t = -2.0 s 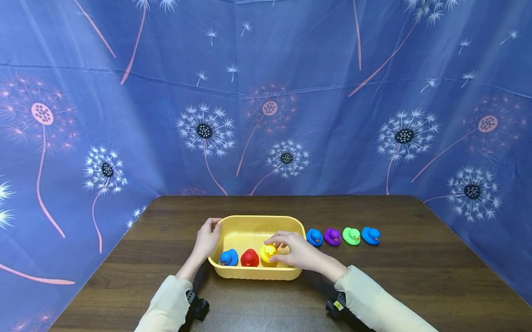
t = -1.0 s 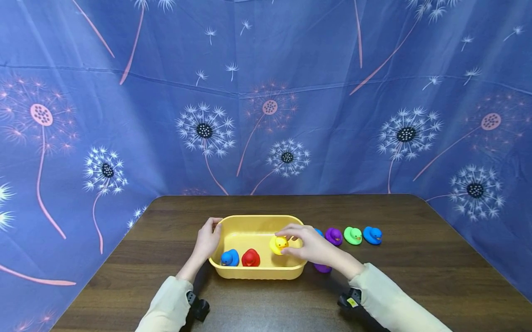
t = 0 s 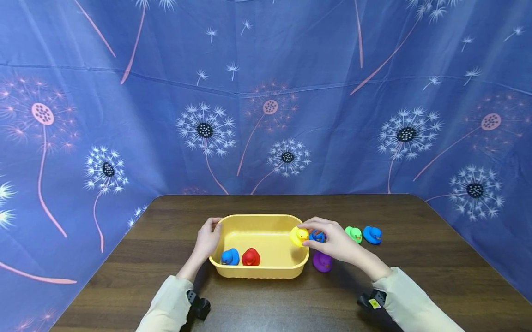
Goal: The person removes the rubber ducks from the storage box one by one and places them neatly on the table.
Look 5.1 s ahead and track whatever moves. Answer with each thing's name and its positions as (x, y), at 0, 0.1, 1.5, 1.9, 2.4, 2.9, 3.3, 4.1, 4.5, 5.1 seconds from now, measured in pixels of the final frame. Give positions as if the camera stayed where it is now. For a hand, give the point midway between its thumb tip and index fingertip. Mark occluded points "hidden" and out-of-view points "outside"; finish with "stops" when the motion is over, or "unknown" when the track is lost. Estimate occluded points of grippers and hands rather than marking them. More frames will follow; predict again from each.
yellow rubber duck: (299, 236) (301, 235) (336, 244) (341, 251) (343, 257) stops
right hand: (306, 238) (308, 237) (343, 245) (348, 252) (349, 259) (350, 262) (351, 264) (351, 263) (349, 254) (334, 247)

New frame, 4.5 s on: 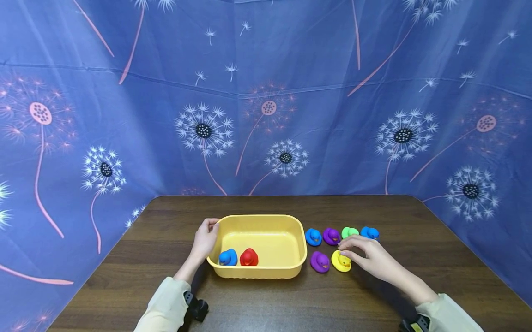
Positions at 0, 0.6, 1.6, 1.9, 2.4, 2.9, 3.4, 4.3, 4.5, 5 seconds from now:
right hand: (347, 254) (332, 247) (299, 243) (289, 246) (274, 250) (258, 254) (248, 256) (252, 262) stops

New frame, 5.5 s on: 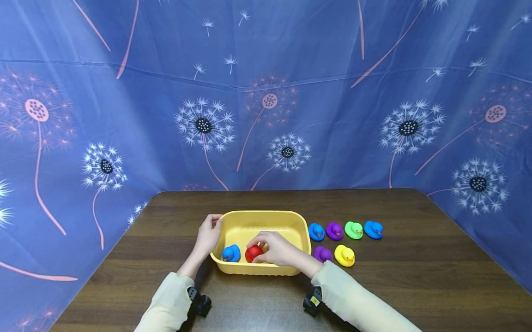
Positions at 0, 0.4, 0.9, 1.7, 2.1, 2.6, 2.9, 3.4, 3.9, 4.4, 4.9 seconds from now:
red rubber duck: (254, 254) (254, 253) (254, 254) (254, 252) (257, 247) (263, 242) (266, 242) (274, 241) (286, 240) (296, 238) (306, 238)
right hand: (254, 258) (254, 258) (255, 258) (255, 256) (257, 250) (263, 244) (267, 244) (276, 244) (289, 243) (300, 240) (310, 239)

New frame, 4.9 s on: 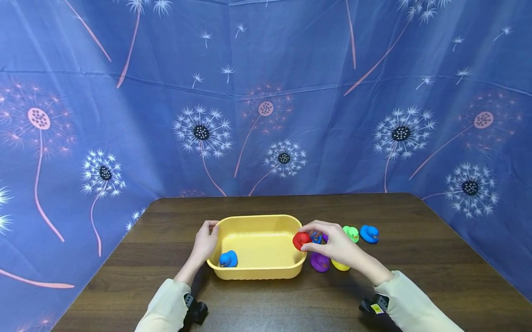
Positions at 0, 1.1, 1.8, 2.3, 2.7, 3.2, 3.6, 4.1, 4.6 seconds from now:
red rubber duck: (302, 241) (329, 241) (344, 241) (352, 242) (356, 246) (361, 253) (364, 258) stops
right hand: (305, 242) (332, 242) (349, 243) (358, 244) (363, 249) (368, 255) stops

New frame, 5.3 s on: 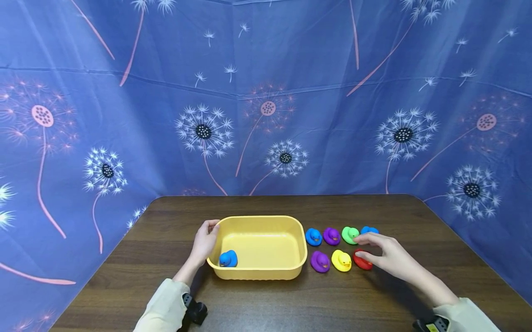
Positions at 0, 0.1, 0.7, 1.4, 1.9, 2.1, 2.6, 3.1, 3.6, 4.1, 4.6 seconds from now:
right hand: (361, 251) (358, 251) (336, 247) (310, 247) (293, 247) (286, 247) (266, 249) (250, 251) (234, 254) (227, 258) (225, 263)

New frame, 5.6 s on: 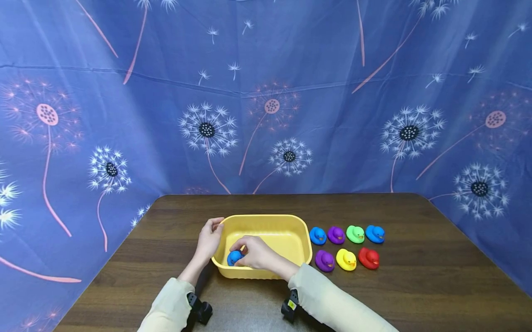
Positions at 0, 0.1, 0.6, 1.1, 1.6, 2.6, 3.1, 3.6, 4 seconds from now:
blue rubber duck: (235, 257) (235, 257) (236, 255) (238, 251) (248, 249) (270, 246) (284, 244) (298, 241) (309, 238)
right hand: (236, 262) (236, 262) (234, 257) (237, 251) (248, 249) (273, 246) (288, 244) (302, 241) (313, 239)

